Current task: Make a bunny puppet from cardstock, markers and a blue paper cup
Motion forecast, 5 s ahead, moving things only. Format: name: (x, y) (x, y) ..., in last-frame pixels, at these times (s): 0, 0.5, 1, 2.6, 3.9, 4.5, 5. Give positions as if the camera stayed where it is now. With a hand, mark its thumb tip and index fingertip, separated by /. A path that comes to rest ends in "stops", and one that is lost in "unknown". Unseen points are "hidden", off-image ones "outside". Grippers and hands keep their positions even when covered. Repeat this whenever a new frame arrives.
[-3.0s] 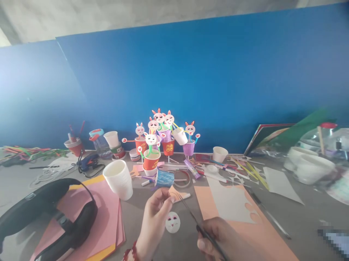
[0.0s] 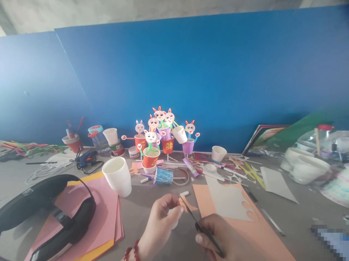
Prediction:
black scissors: (198, 226) (200, 226) (203, 225) (205, 225) (206, 226) (208, 228) (208, 228)
orange paper bunny ear: (183, 204) (184, 206) (185, 207) (186, 209) (186, 214) (187, 217) (187, 217)
orange paper scrap: (193, 208) (193, 210) (194, 210) hidden (192, 199) stops
left hand: (185, 206)/(180, 211) (184, 209)/(181, 213) (184, 209)/(182, 214) (186, 212)/(183, 216) (185, 215)/(184, 216) (186, 220)/(186, 223) (186, 218)/(186, 222)
right hand: (193, 239)/(206, 250) (198, 240)/(210, 243) (197, 240)/(214, 241) (201, 243)/(214, 243) (202, 242)/(216, 248) (207, 247)/(217, 253) (205, 247)/(217, 254)

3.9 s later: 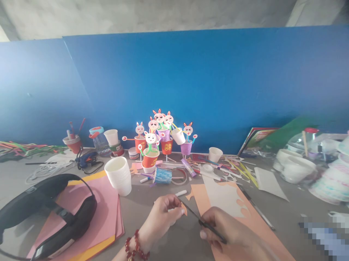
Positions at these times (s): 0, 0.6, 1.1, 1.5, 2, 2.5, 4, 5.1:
black scissors: (202, 222) (205, 224) (205, 224) (205, 222) (205, 225) (208, 228) (205, 225) (203, 223)
orange paper bunny ear: (184, 210) (185, 213) (185, 213) (185, 213) (185, 215) (186, 218) (185, 213) (184, 209)
left hand: (183, 210)/(182, 212) (184, 215)/(184, 218) (184, 214)/(184, 217) (184, 214)/(184, 217) (185, 216)/(185, 218) (186, 220)/(184, 220) (184, 214)/(183, 216) (185, 210)/(182, 212)
right hand: (199, 237)/(212, 242) (204, 241)/(213, 247) (202, 241)/(213, 248) (202, 239)/(218, 238) (202, 239)/(218, 245) (206, 245)/(220, 250) (201, 240)/(216, 247) (200, 236)/(215, 246)

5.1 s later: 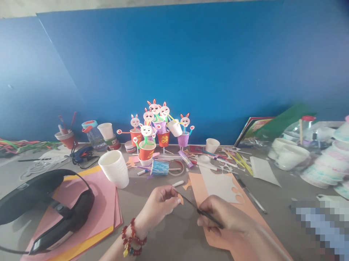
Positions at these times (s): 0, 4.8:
black scissors: (200, 211) (231, 198)
right hand: (196, 223)/(210, 231) (200, 219)/(200, 218)

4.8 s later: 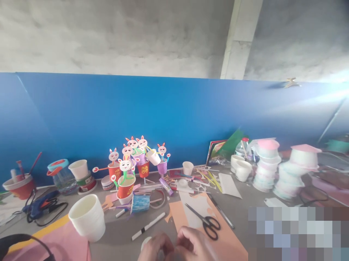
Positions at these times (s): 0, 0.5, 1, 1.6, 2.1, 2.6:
right hand: (181, 254)/(181, 252) (175, 251)/(170, 254) (174, 250)/(169, 253) (176, 244)/(171, 250) (170, 243)/(169, 250) (169, 257)/(169, 254)

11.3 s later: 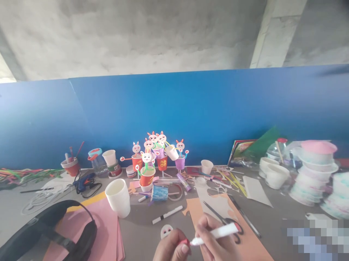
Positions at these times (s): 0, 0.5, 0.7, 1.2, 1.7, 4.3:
white marker with red cap: (215, 234) (213, 236) (213, 237) (219, 197) (210, 199) (208, 211)
white marker with blue band: (142, 199) (142, 199) (142, 199) (142, 199) (142, 199) (186, 239)

